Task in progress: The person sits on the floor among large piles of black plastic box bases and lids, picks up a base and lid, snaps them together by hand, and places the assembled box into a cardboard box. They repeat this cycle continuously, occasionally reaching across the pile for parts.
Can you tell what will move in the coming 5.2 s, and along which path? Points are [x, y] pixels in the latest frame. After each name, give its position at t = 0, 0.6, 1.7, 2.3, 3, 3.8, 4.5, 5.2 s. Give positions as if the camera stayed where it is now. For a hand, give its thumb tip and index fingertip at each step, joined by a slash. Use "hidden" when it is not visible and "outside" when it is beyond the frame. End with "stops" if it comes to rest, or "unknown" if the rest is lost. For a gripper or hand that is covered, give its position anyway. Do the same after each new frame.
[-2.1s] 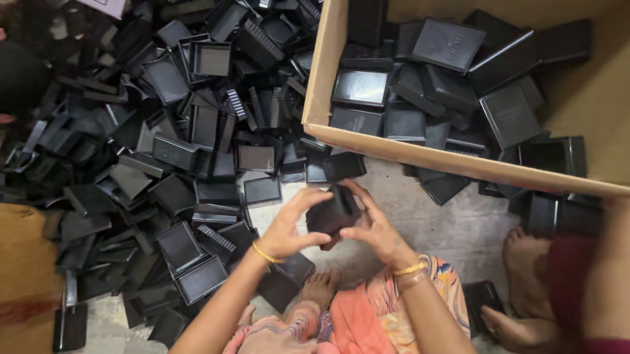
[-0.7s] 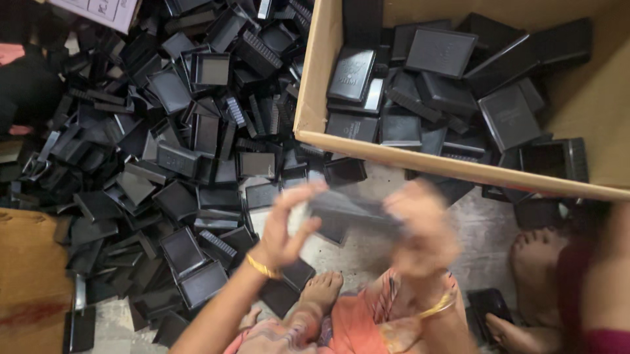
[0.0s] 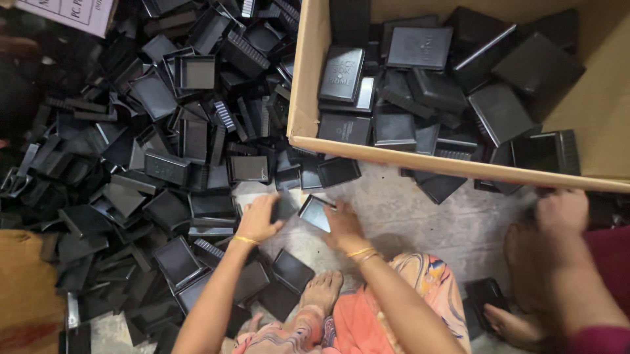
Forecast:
black plastic box lid: [279, 206] [298, 201] [355, 202] [371, 203] [440, 154] [551, 75] stops
black plastic box base: [317, 212] [368, 213] [366, 208] [379, 210] [447, 157] [551, 75] stops
black plastic box lid: [311, 176] [311, 176] [311, 176] [311, 176] [320, 174] [296, 198] [337, 212] [342, 223]
black plastic box base: [339, 171] [339, 171] [339, 171] [339, 171] [339, 171] [345, 201] [346, 215] [345, 222]
left hand: [286, 221]/[280, 188] [307, 220]/[309, 211] [350, 221]/[336, 199] [373, 241]/[369, 200] [335, 200]/[335, 174] [307, 218]/[295, 192] [333, 241]/[339, 212] [328, 233]/[331, 205]
right hand: [326, 230]/[325, 205] [365, 223]/[383, 198] [378, 223]/[375, 181] [394, 214]/[395, 178] [414, 198]/[415, 180] [349, 217]/[352, 186] [353, 238]/[368, 175] [372, 224]/[363, 206]

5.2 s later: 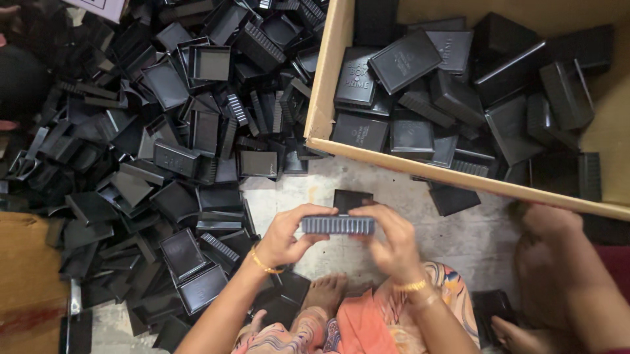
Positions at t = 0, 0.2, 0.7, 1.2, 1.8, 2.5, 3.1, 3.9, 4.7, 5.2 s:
black plastic box half: [352, 201] [352, 201] [348, 202] [348, 215] [360, 215] [360, 213] [349, 226] [340, 226] [341, 137] [368, 117]
black plastic box half: hidden hidden hidden hidden hidden [327, 220] [327, 220] hidden [332, 217] [354, 204]
left hand: [319, 234]/[324, 206] [297, 226]/[299, 190] [295, 206]/[288, 183] [308, 190]/[303, 169] [254, 176]/[237, 158] [258, 230]/[235, 189] [312, 231]/[295, 192] [350, 256]/[345, 204] [309, 173]/[303, 146] [243, 251]/[242, 220]
right hand: [363, 230]/[355, 210] [463, 172]/[542, 166] [357, 220]/[351, 197] [350, 235]/[364, 206] [359, 225]/[382, 197] [358, 224]/[379, 194] [347, 247]/[363, 196] [344, 256]/[360, 201] [337, 234]/[334, 202] [349, 218]/[349, 209]

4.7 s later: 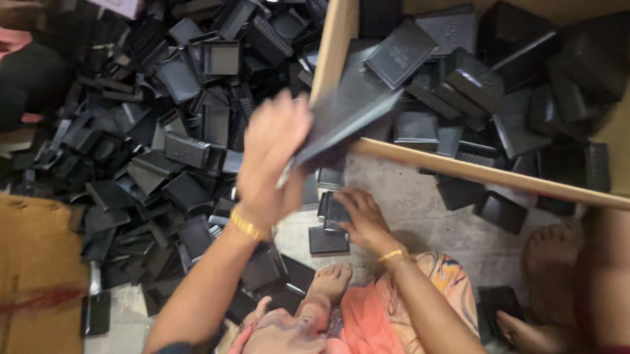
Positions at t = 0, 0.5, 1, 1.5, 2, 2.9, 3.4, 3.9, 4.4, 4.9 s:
black plastic box half: [340, 128] [367, 109] stops
black plastic box half: [338, 209] [360, 197] [344, 212] [331, 204] [335, 207] [438, 110] [516, 37] stops
black plastic box lid: hidden [232, 213] [277, 189] [325, 206] [332, 207] [433, 114] [516, 37] stops
black plastic box base: hidden [333, 208] [333, 208] [333, 208] [333, 208] [333, 208] [343, 207] [334, 206] [341, 204] [425, 108]
black plastic box lid: hidden hidden [262, 232] [262, 232] [262, 232] [277, 227] [277, 225] [325, 205] [336, 199] [426, 107]
left hand: [308, 164]/[300, 136] [252, 243]/[250, 213] [270, 198]/[277, 193] [333, 225]/[326, 192] [344, 239]/[336, 198] [280, 239]/[277, 204] [291, 222]/[289, 205] [311, 227]/[303, 201] [328, 235]/[325, 199] [317, 217]/[309, 188]
right hand: [343, 226]/[339, 195] [355, 211]/[355, 202] [344, 226]/[348, 196] [342, 226]/[354, 180] [344, 226]/[353, 183] [354, 200]/[348, 192] [344, 224]/[347, 198] [346, 227]/[363, 170] [359, 214]/[370, 170] [426, 160]/[494, 128]

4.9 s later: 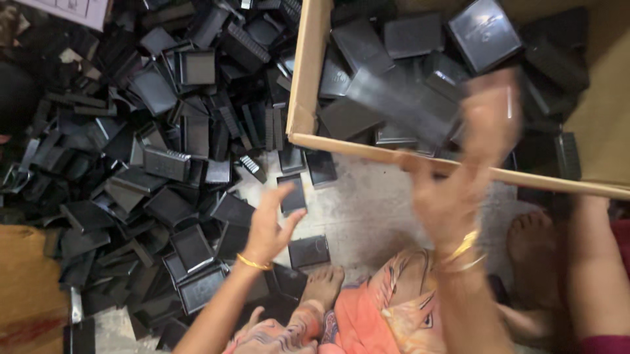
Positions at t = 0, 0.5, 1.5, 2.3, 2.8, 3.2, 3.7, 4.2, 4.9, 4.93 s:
black plastic box lid: [309, 252] [318, 235] [333, 227] [373, 215] hidden hidden hidden hidden hidden hidden
black plastic box base: [292, 195] [292, 195] [292, 195] [292, 195] [301, 204] [356, 224] [360, 219] [360, 214] [375, 209] [381, 207]
black plastic box base: [446, 184] [449, 183] [342, 224] [372, 215] hidden hidden hidden hidden hidden hidden
black plastic box lid: hidden hidden hidden hidden hidden [285, 287] [285, 241] [290, 205] [288, 199] [288, 199]
black plastic box half: hidden hidden hidden hidden hidden hidden hidden [266, 199] [366, 175] [366, 175]
left hand: [306, 220]/[296, 192] [321, 254]/[329, 220] [336, 254]/[332, 211] [316, 229]/[314, 200] [308, 222]/[308, 214] [282, 303]/[291, 273] [269, 255]/[285, 235] [273, 222]/[269, 199] [307, 206]/[314, 190] [307, 208]/[314, 189]
right hand: [408, 157]/[469, 123] [435, 204]/[418, 177] [350, 256]/[353, 200] [395, 232]/[400, 206] [343, 205]/[352, 190] [366, 199]/[356, 195] [367, 193]/[360, 191] [378, 187]/[363, 185] [394, 184]/[382, 179] [399, 184]/[386, 179]

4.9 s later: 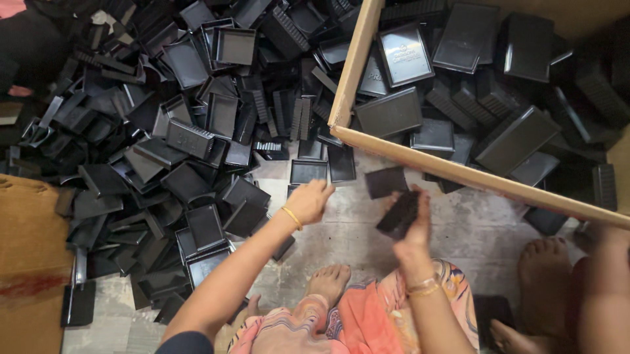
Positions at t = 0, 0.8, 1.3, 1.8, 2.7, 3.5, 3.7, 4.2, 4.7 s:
black plastic box base: [399, 214] [370, 207] [369, 211] [358, 208] [456, 82] stops
black plastic box lid: [307, 194] [365, 204] [365, 209] [358, 208] [456, 82] stops
black plastic box half: [386, 182] [386, 182] [386, 182] [386, 182] [376, 191] [354, 199] [354, 198] [361, 195] [461, 151]
black plastic box half: [308, 172] [308, 172] [308, 172] [308, 172] [308, 172] [351, 199] [361, 196] [381, 193] [578, 155]
black plastic box lid: hidden [284, 237] [284, 237] [284, 237] [284, 237] [284, 237] [284, 237] [284, 237] [305, 226]
left hand: [325, 205]/[334, 187] [353, 229]/[355, 194] [358, 242]/[366, 206] [329, 214]/[327, 178] [302, 197]/[300, 171] [344, 220]/[348, 192] [343, 220]/[345, 193] [352, 218]/[351, 188] [319, 218]/[315, 182]
right hand: [422, 194]/[409, 187] [395, 215]/[392, 179] [387, 228]/[393, 180] [394, 222]/[397, 204] [386, 204]/[380, 191] [364, 217]/[389, 165] [367, 214]/[393, 161] [386, 187]/[388, 174] [493, 206]/[498, 186]

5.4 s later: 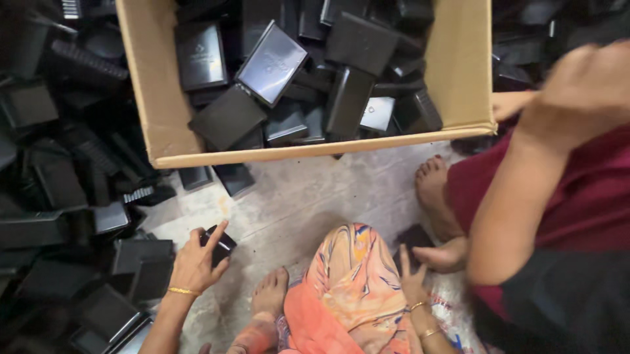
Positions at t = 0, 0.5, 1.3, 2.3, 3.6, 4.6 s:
black plastic box lid: [219, 244] [221, 242] [212, 241] [178, 230] [199, 252] [199, 252]
black plastic box base: [413, 246] [335, 189] [317, 198] [258, 184] stops
black plastic box half: hidden hidden hidden hidden [268, 218] [261, 230]
black plastic box lid: hidden hidden hidden hidden [168, 209] [249, 225]
left hand: [226, 263]/[222, 223] [225, 257]/[218, 225] [226, 257]/[219, 226] [197, 231]/[173, 215] [199, 215]/[166, 210] [250, 250]/[244, 214]
right hand: [474, 111]/[485, 83] [338, 203]/[344, 178] [315, 226]/[309, 194] [314, 186]/[314, 175] [271, 207]/[286, 176] [266, 235]/[268, 173]

